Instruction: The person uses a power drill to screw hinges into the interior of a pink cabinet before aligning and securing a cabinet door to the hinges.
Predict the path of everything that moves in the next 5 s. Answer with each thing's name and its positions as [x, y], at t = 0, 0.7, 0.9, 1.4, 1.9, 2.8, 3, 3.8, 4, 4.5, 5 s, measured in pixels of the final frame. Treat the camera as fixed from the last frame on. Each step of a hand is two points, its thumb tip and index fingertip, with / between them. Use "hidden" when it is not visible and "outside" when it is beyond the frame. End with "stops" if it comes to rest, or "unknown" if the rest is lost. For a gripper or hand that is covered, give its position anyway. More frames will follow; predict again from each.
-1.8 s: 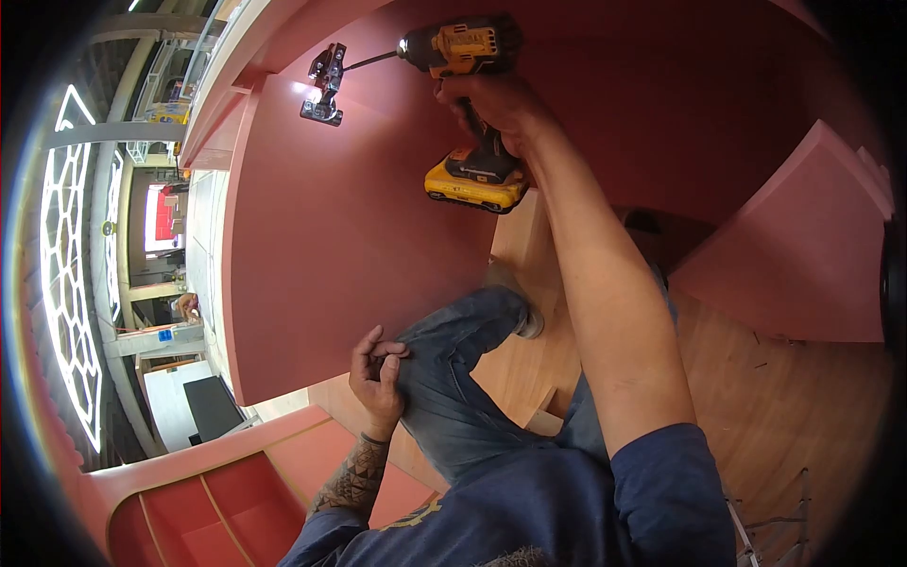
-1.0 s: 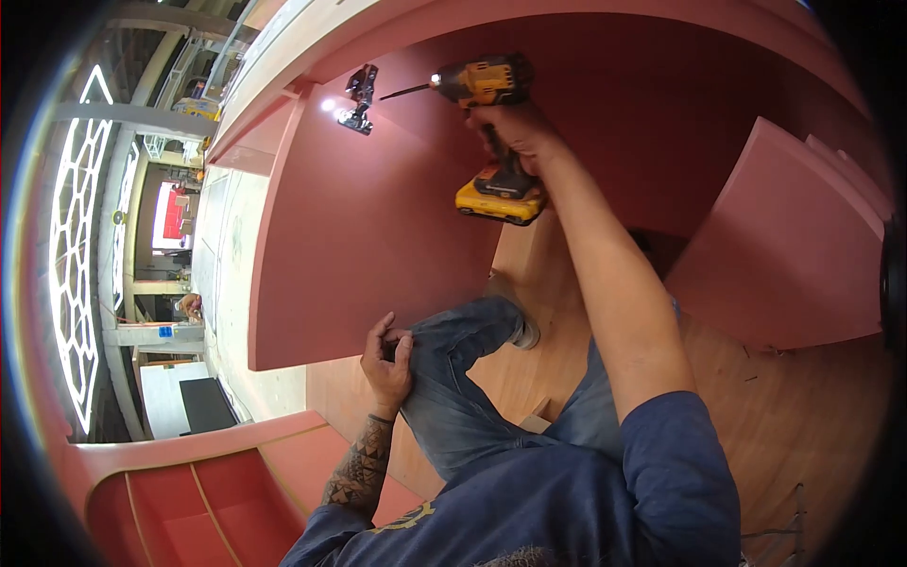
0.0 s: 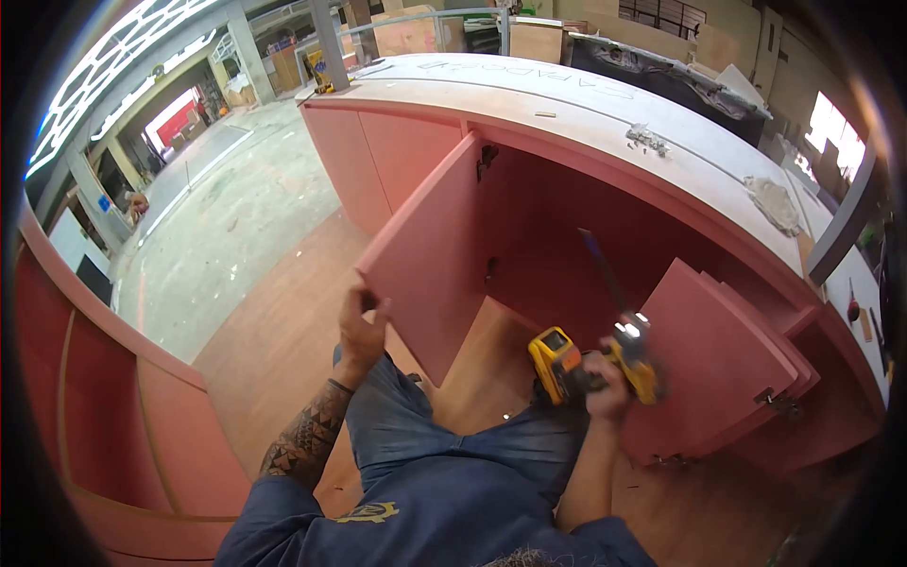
yellow and black cordless drill: [598, 371] [622, 480] [627, 463] [615, 457] [612, 451] [618, 453] [618, 459] [624, 458] [622, 458] [617, 460] [615, 460]
pink cabinet door with hinges: [432, 255] [539, 238] [543, 231] [557, 224] [555, 217] [550, 234] stops
left hand: [389, 303]/[374, 286] [575, 300]/[579, 253] [588, 295]/[593, 250] [597, 290]/[601, 258] [586, 269]/[589, 243] [611, 222]/[613, 177] [610, 213]/[617, 176] [607, 225]/[616, 177] [605, 225]/[614, 177] [515, 316]/[522, 301] [504, 331]/[502, 323]
right hand: [604, 364]/[609, 343] [645, 479]/[651, 457] [651, 457]/[651, 438] [637, 451]/[633, 434] stops

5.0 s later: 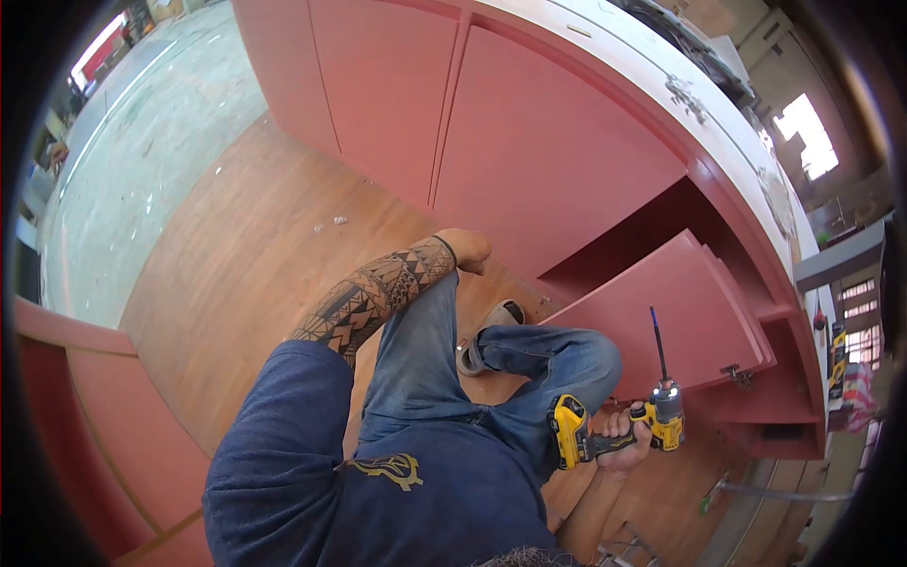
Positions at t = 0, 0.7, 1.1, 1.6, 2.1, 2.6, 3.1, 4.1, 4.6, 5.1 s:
yellow and black cordless drill: [618, 432] [619, 431] [618, 431] [618, 431] [733, 362] [701, 63] [657, 19] [648, 14] [654, 16] [656, 19]
pair of pink door panels: [673, 319] [673, 319] [673, 319] [673, 319] [673, 319] [673, 319] [657, 319] [655, 339] [653, 370] [665, 408]
left hand: [480, 270]/[475, 259] [481, 268]/[475, 257] [480, 269]/[475, 258] [489, 265]/[486, 255] [679, 369]/[732, 327] [720, 85]/[710, 73] [681, 21]/[671, 16] [673, 27]/[652, 4] stops
right hand: [642, 424]/[635, 405] [647, 422]/[637, 404] [649, 419]/[636, 401] [649, 422]/[635, 403] [732, 351]/[744, 315] [722, 273]/[758, 244] [709, 316]/[748, 300] [732, 329]/[749, 334] [727, 365]/[729, 372] [739, 418]/[733, 419]

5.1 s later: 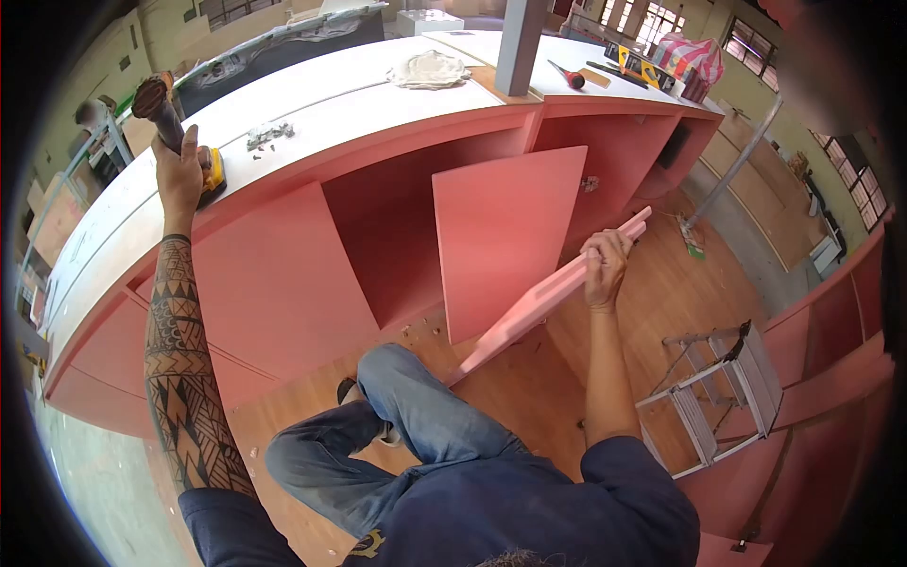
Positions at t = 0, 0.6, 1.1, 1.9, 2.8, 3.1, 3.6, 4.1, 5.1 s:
yellow and black cordless drill: [179, 139] [175, 140] [181, 137] [180, 138] [185, 139] [190, 156] [215, 167] [178, 167] [173, 160]
pair of pink door panels: [546, 298] [601, 336] [595, 348] [606, 371] [646, 372] [674, 352] [692, 337] [688, 350] [686, 359]
left hand: [193, 125]/[174, 126] [190, 126]/[173, 130] [194, 122]/[177, 126] [195, 124]/[176, 126] [193, 123]/[177, 120] [192, 139]/[179, 131] [200, 122]/[158, 129] [178, 146]/[178, 128] [319, 229]/[303, 189]
right hand: [589, 250]/[589, 252] [643, 286]/[635, 289] [629, 305]/[633, 297] [656, 339]/[658, 335] [697, 324]/[700, 318] [720, 304]/[724, 296] [739, 303]/[741, 302] [749, 326]/[751, 329] [697, 275]/[713, 261]

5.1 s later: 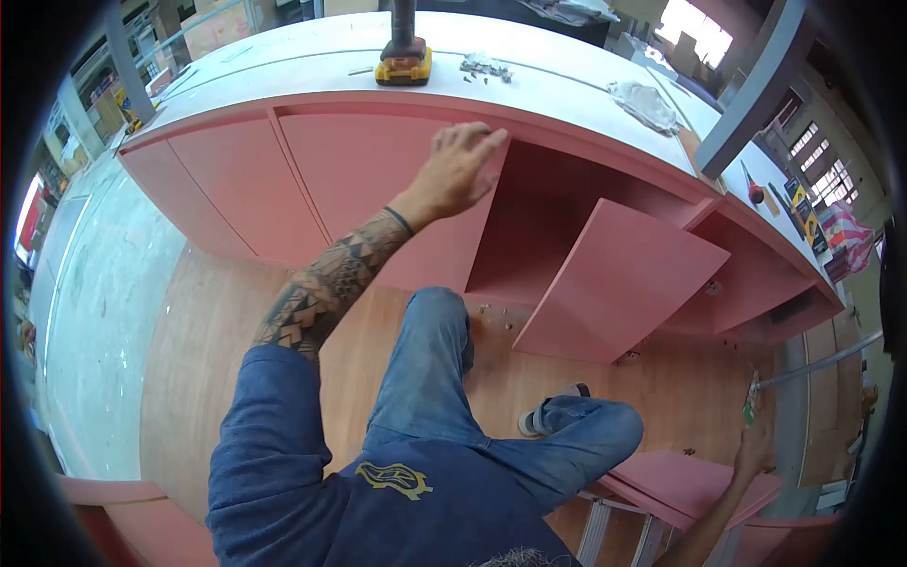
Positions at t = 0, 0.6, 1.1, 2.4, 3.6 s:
pink cabinet door with hinges: [385, 191] [389, 208] [337, 251] [268, 269] [289, 268]
pink cabinet door with hinges: [616, 283] [616, 283] [616, 283] [616, 283] [647, 358]
left hand: [493, 174]/[502, 132] [492, 209]/[492, 169] [373, 308]/[354, 295] [176, 309]/[172, 300] [345, 62]/[343, 65]
right hand: [745, 429]/[764, 426] [573, 356]/[585, 340] [554, 358]/[563, 345] [569, 285]/[575, 269] [670, 371]/[665, 355]

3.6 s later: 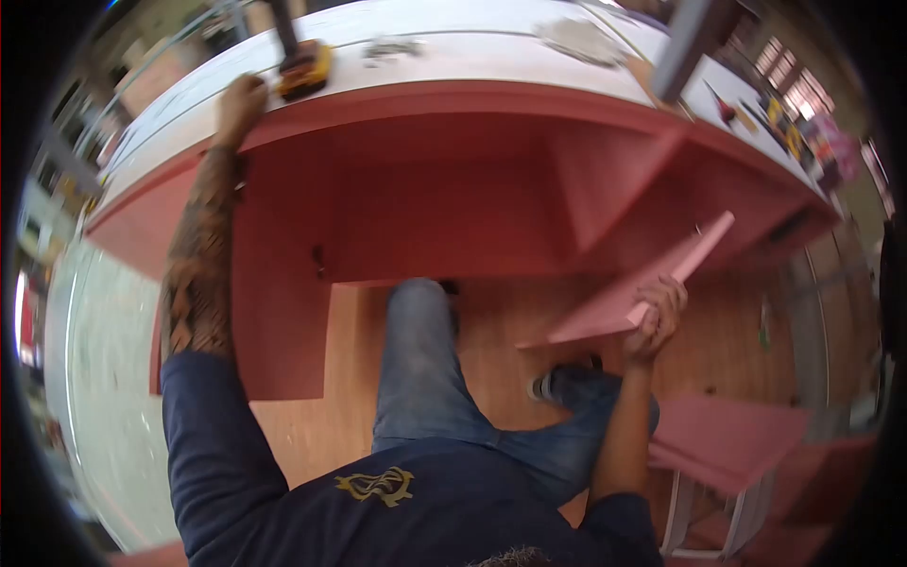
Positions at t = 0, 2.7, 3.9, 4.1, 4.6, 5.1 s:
pink cabinet door with hinges: [638, 295] [644, 344] [645, 341] [645, 340] [638, 332] [628, 332]
left hand: [261, 84]/[261, 87] [557, 256]/[554, 254] [541, 242]/[546, 260] [515, 231]/[522, 244] [540, 247]/[538, 242] [538, 289]/[540, 283]
right hand: [652, 306]/[645, 290] [726, 303]/[709, 306] [718, 310]/[706, 306] [721, 300]/[710, 293] [718, 278]/[722, 269] [685, 310]/[714, 293]

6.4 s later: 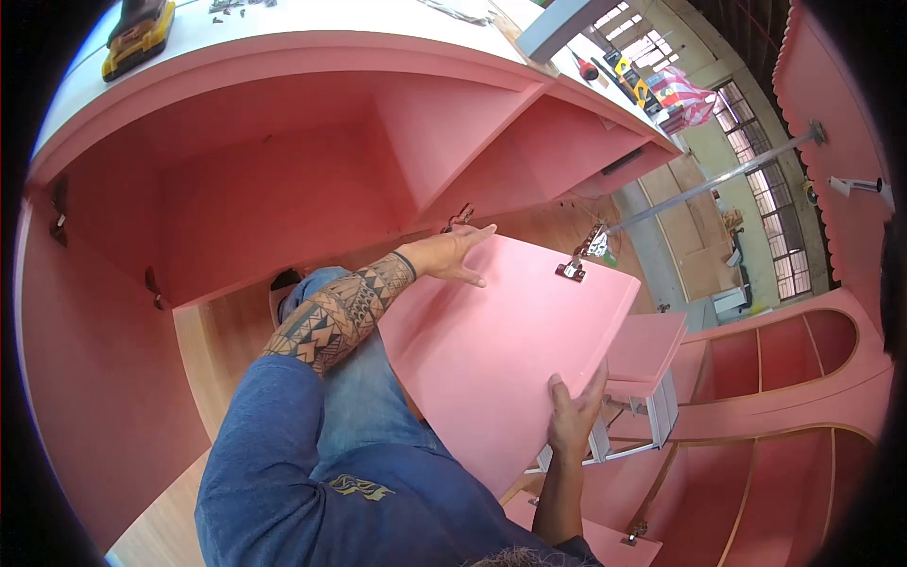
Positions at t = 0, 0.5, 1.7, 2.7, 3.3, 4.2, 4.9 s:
pink cabinet door with hinges: [503, 347] [506, 348] [504, 250] [492, 236] [483, 232] [490, 235] [494, 232]
left hand: [479, 283]/[489, 229] [505, 287]/[512, 241] [478, 187]/[449, 155] [499, 208]/[473, 171] unknown
right hand: [556, 380]/[594, 350] [547, 394]/[589, 355] [572, 208]/[576, 154] [557, 173]/[560, 131] [548, 176]/[552, 135] [550, 180]/[554, 140] [536, 142]/[546, 109]

